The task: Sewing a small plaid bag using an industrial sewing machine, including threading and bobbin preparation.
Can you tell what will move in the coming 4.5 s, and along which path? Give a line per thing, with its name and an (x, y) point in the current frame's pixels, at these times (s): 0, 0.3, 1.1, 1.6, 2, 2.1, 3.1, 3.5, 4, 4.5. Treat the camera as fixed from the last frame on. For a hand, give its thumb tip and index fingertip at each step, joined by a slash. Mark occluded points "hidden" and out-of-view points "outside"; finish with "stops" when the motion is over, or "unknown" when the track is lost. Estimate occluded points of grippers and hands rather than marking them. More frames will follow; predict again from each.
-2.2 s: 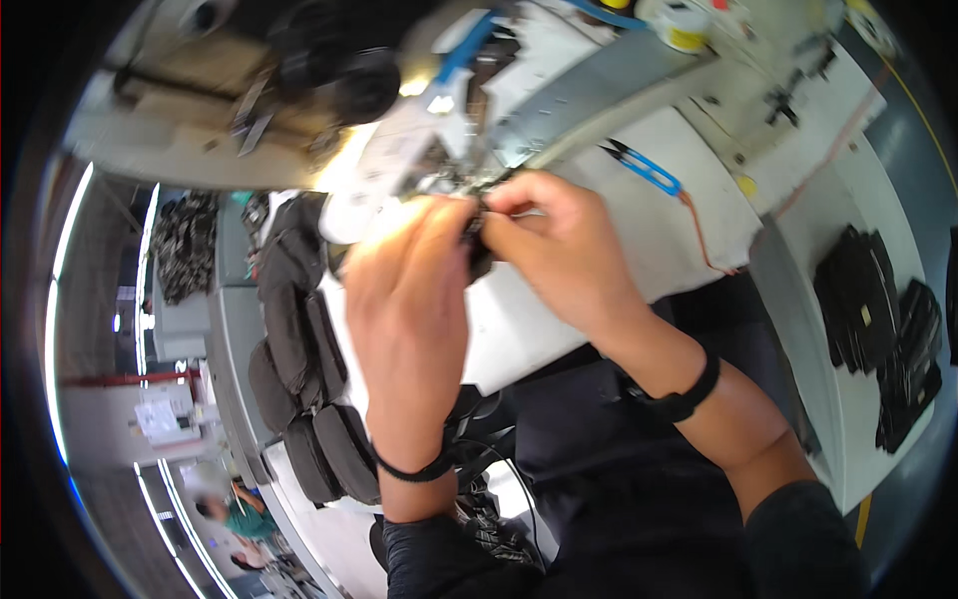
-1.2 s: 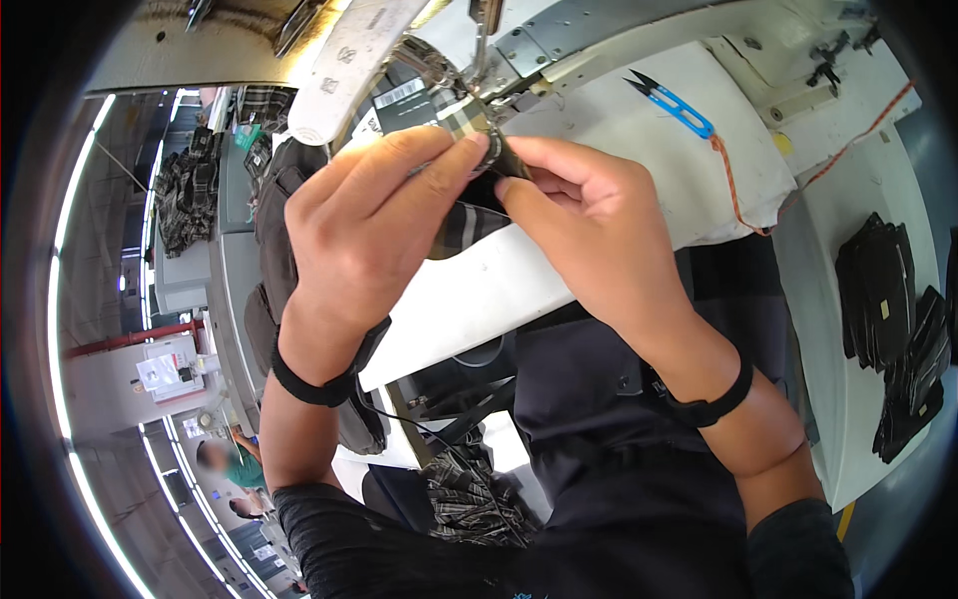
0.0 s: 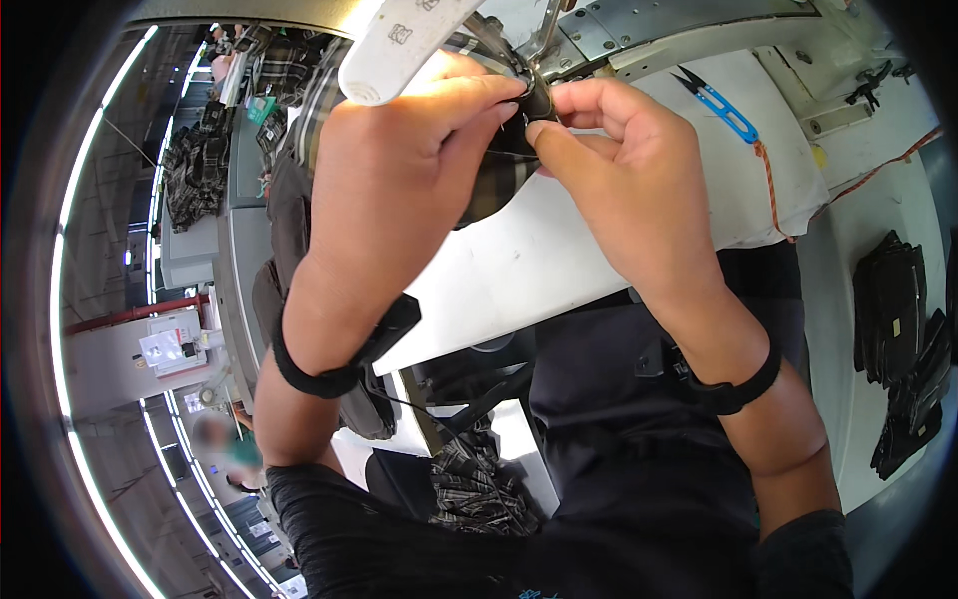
small plaid bag: (434, 150) (399, 159) (488, 168) (477, 169) (478, 166) (441, 155) (415, 160) (409, 170) (489, 165) (466, 166)
left hand: (498, 120)/(518, 93) (528, 108)/(525, 85) (504, 112)/(496, 83) (480, 110)/(478, 89) (497, 117)/(494, 97) (512, 129)/(509, 100) (535, 124)/(528, 101) (532, 116)/(521, 92) (489, 161)/(527, 115) (501, 155)/(537, 120)
right hand: (541, 131)/(539, 116) (544, 128)/(540, 108) (533, 146)/(555, 142) (561, 149)/(557, 123) (562, 171)/(543, 139) (557, 177)/(546, 158) (562, 157)/(534, 134) (557, 154)/(539, 124) (573, 170)/(576, 151) (563, 160)/(550, 123)

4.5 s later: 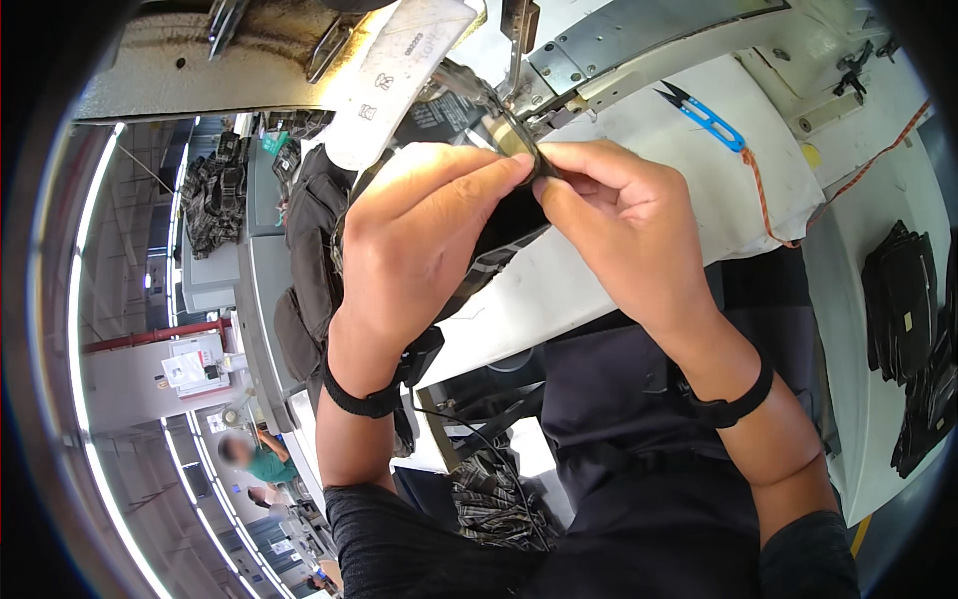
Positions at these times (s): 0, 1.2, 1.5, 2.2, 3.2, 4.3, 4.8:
small plaid bag: (457, 202) (464, 214) (480, 249) (473, 241) (467, 245) (476, 249) (500, 255)
left hand: (488, 190)/(516, 156) (452, 165)/(489, 127) (474, 163)/(491, 125) (467, 176)/(473, 142) (515, 168)/(500, 137) (435, 290)/(398, 232) (477, 323)/(426, 256)
right hand: (547, 190)/(533, 155) (519, 169)/(533, 172) (525, 157)/(540, 167) (506, 150)/(542, 174) (519, 175)/(529, 204) (521, 146)/(522, 167) (549, 194)/(539, 197)

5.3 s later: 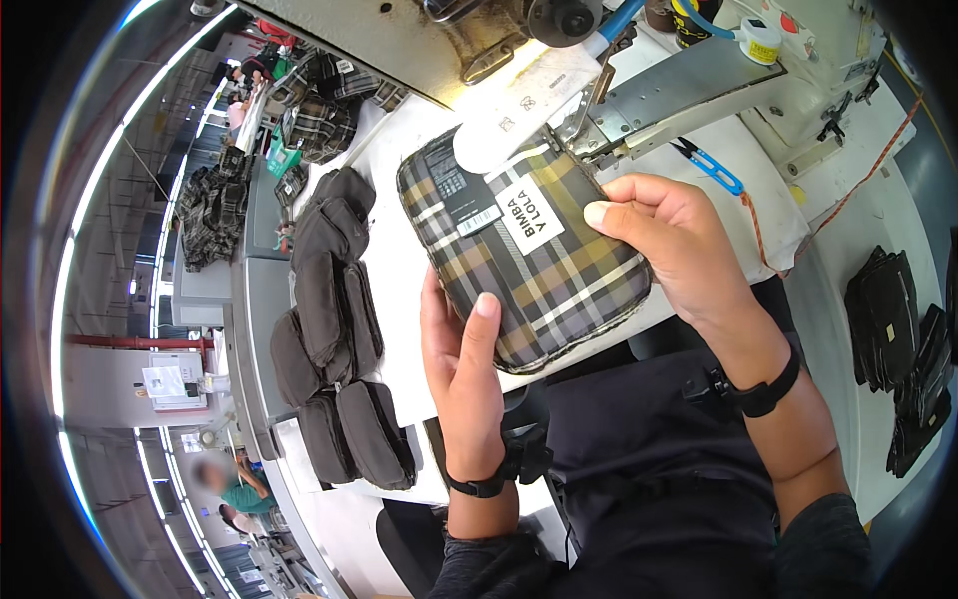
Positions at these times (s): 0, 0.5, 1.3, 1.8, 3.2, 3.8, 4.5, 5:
small plaid bag: (524, 247) (493, 206) (496, 191) (455, 298) (277, 93) (89, 262) hidden hidden
blue thread snips: (711, 168) (711, 168) (697, 152) (590, 236) (681, 206) (683, 206) (702, 146) (704, 123)
left hand: (482, 298)/(447, 256) (454, 242)/(420, 210) (474, 224)/(490, 241) (467, 338)/(471, 360) (279, 127)/(305, 146) (251, 582)/(330, 549) outside (404, 536)/(398, 540)
right hand: (596, 210)/(581, 214) (586, 186)/(577, 192) (709, 162)/(694, 141) (585, 243)/(584, 239) (657, 212)/(665, 198) (660, 209)/(668, 197) (679, 152)/(685, 135) unknown

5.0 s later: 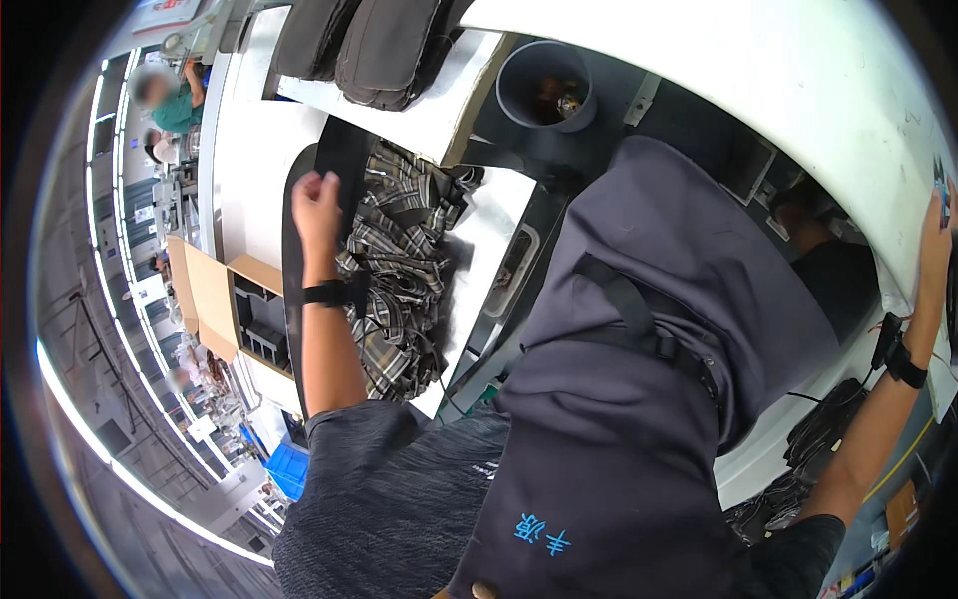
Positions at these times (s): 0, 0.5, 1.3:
plaid fabric strip: hidden (437, 178) (340, 159)
left hand: (334, 173)/(321, 176) (433, 198)/(419, 163) (306, 195)/(300, 140)

